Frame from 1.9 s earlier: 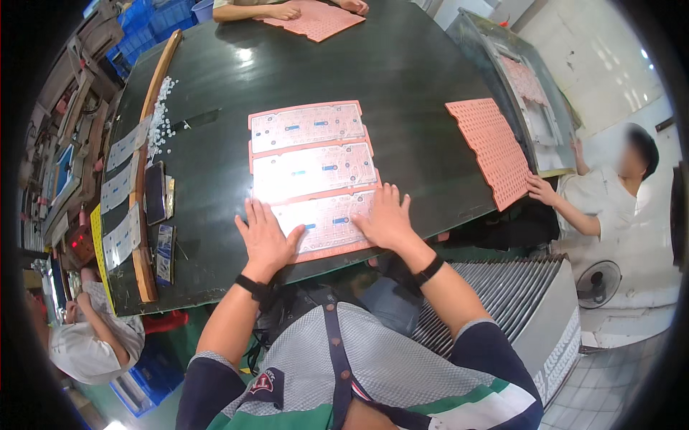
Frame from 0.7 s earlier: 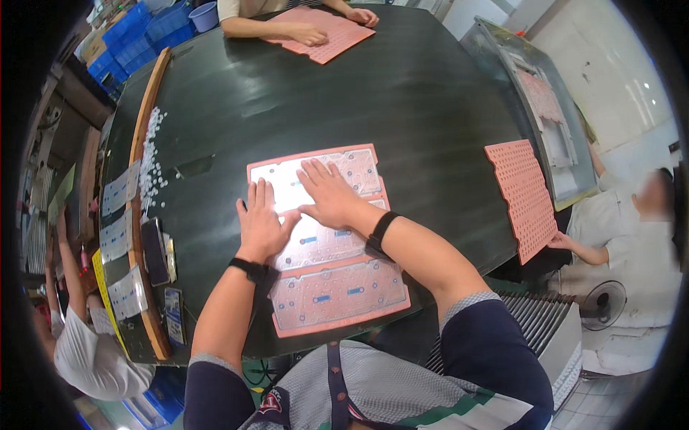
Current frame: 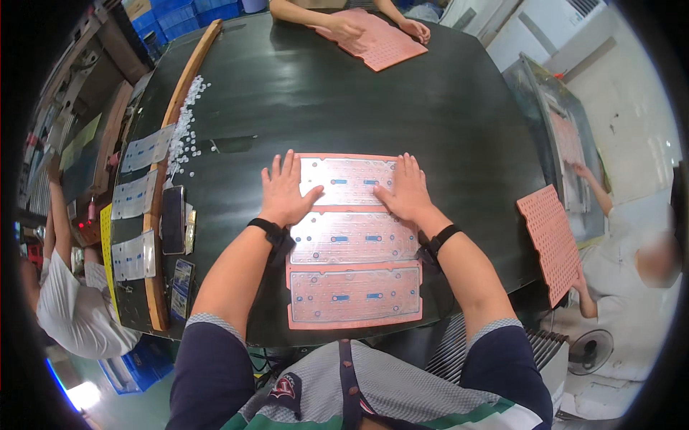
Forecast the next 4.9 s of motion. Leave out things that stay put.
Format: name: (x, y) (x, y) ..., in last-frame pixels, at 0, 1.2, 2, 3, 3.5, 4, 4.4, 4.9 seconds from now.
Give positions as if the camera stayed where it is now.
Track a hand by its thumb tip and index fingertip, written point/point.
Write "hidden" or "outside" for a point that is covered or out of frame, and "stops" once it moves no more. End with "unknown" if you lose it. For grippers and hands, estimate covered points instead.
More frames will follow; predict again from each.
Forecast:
clear keyboard sheet with white domes: (350, 182) (465, 149) (503, 383) (537, 387) stops
clear keyboard sheet with white domes: (354, 238) (354, 238) (354, 238) (354, 238) (354, 238) (365, 227) (467, 214) (520, 392)
left hand: (317, 188)/(294, 156) (291, 209)/(273, 184) (488, 371)/(513, 363) (443, 341)/(462, 322) (305, 297)/(302, 279) (262, 309)/(258, 297) (362, 309)/(364, 289) (476, 378)/(503, 365)
right hand: (376, 185)/(403, 155) (505, 108)/(508, 118) (522, 423)/(514, 425) (520, 398)/(515, 393) (360, 269)/(364, 263) (312, 208)/(318, 204) (510, 187)/(509, 196) outside

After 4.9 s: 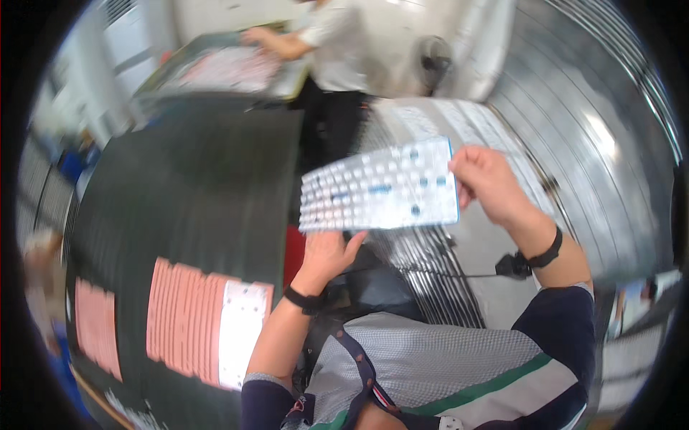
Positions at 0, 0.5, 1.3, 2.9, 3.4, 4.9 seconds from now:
clear keyboard sheet with white domes: (379, 189) (482, 236) hidden hidden (482, 221) (482, 221)
clear keyboard sheet with white domes: (243, 333) (243, 333) (243, 333) (460, 169) (523, 322) (531, 315)
metal drying rack shelf: (581, 134) (581, 134) (581, 134) (581, 134) (581, 134) (594, 194)
left hand: (360, 235)/(350, 204) (444, 245)/(441, 225) (347, 282)/(339, 255) (405, 252)/(399, 209) (485, 338)/(489, 321) (456, 307)/(465, 297)
right hand: (449, 164)/(450, 178) (513, 273)/(507, 277) (420, 247)/(417, 248) (555, 151)/(553, 168) (553, 351)/(550, 355) (667, 179)/(672, 175)

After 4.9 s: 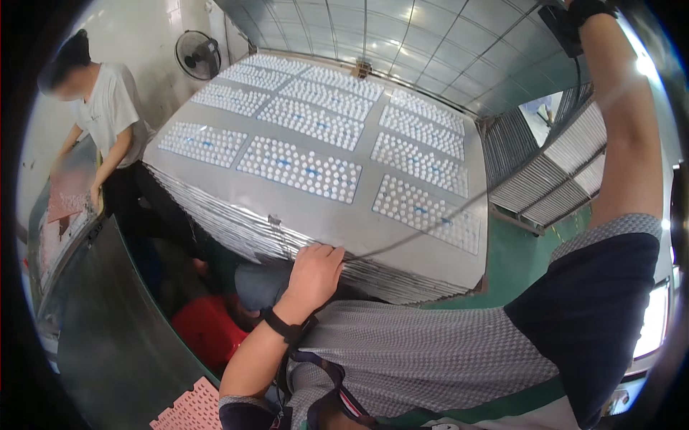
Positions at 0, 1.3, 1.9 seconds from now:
pink perforated tray: (192, 411) outside (144, 376)
metal drying rack shelf: (404, 43) (258, 135) (258, 135)
left hand: (341, 268)/(340, 254) (324, 415)/(330, 422) outside
right hand: outside outside (196, 388)/(184, 396)

